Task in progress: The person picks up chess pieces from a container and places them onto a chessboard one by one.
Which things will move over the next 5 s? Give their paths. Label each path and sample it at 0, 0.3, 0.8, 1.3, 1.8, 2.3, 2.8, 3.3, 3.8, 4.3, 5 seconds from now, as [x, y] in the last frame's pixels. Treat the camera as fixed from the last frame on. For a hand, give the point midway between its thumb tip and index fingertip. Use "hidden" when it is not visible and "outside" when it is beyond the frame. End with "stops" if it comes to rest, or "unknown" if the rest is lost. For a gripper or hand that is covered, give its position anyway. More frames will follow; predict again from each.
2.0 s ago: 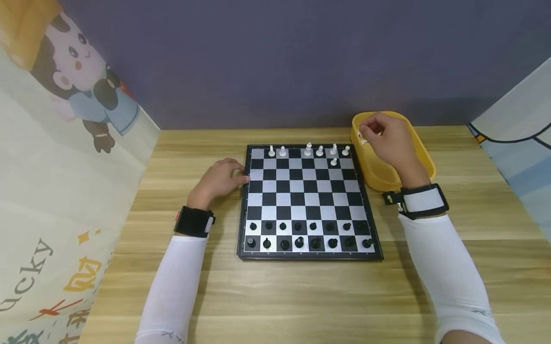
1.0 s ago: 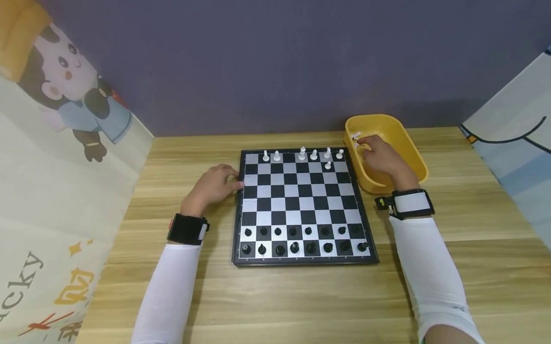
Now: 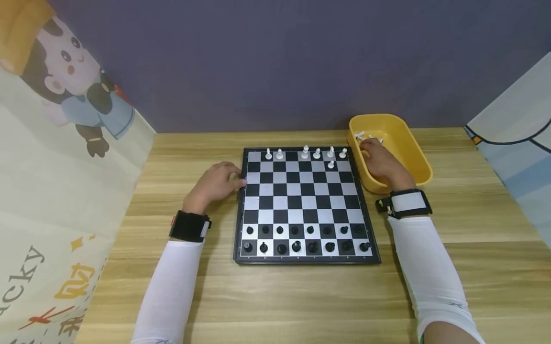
white chess pawn: hidden hidden hidden hidden hidden [374, 130] [361, 136] [347, 145] [343, 160] stops
right hand: [364, 149] [366, 154] [368, 158] [369, 152] [373, 143] [378, 130] [366, 135] [355, 141] [349, 156] stops

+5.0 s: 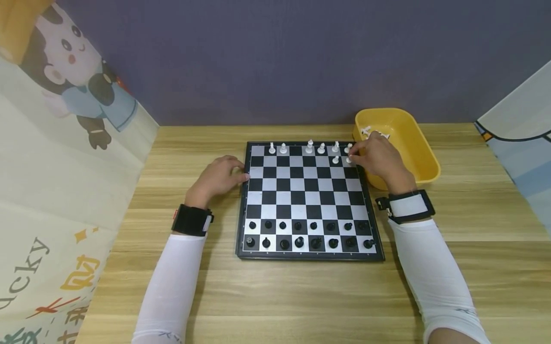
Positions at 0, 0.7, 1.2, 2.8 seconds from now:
right hand: [355, 156] [357, 153] [379, 137] [378, 129]

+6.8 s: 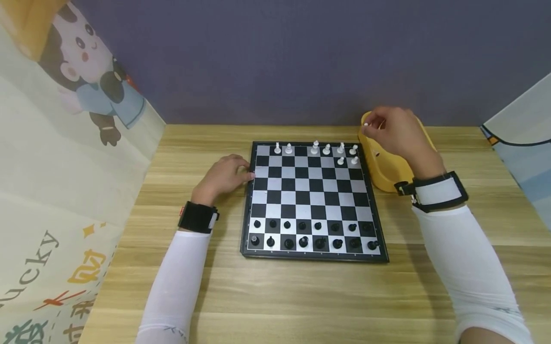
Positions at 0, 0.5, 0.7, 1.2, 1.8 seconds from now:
white chess pawn: hidden [347, 141] [339, 144] [327, 149] [317, 157]

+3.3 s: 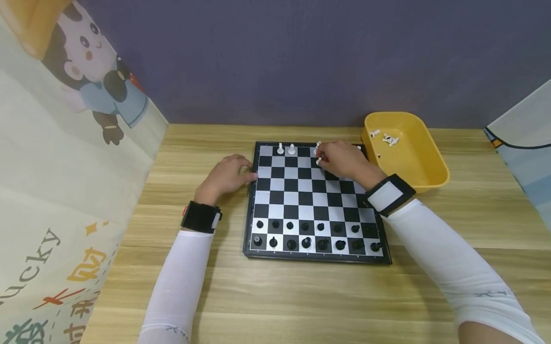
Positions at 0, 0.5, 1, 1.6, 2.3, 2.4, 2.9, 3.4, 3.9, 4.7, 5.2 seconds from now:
right hand: [321, 160] [337, 158] [373, 147] [391, 138] [378, 157] [379, 158] [385, 163] [386, 163] [385, 160] [386, 154] [389, 142]

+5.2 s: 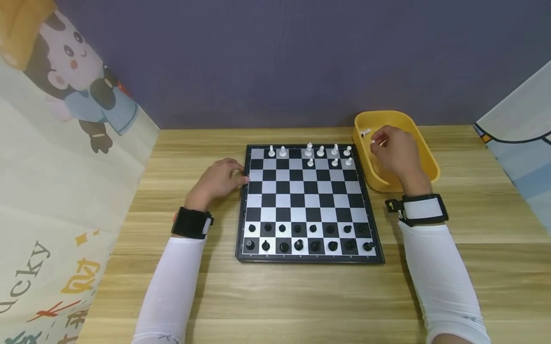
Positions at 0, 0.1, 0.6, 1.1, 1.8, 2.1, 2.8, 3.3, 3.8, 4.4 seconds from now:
white chess pawn: [373, 142] [374, 140] [366, 134] [349, 142] [334, 150] [330, 155] [327, 160] [325, 161] stops
right hand: [378, 141] [378, 138] [373, 134] [356, 138] [339, 147] [336, 150] [333, 156] [330, 156] [325, 158] [325, 158]

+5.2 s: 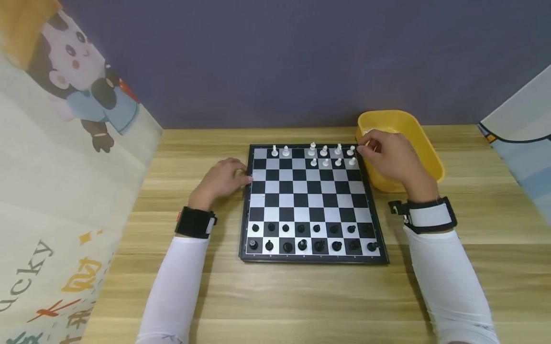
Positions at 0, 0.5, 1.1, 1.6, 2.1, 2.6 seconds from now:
right hand: [363, 146] [371, 143] [377, 140] [384, 138] [384, 134] [381, 125]

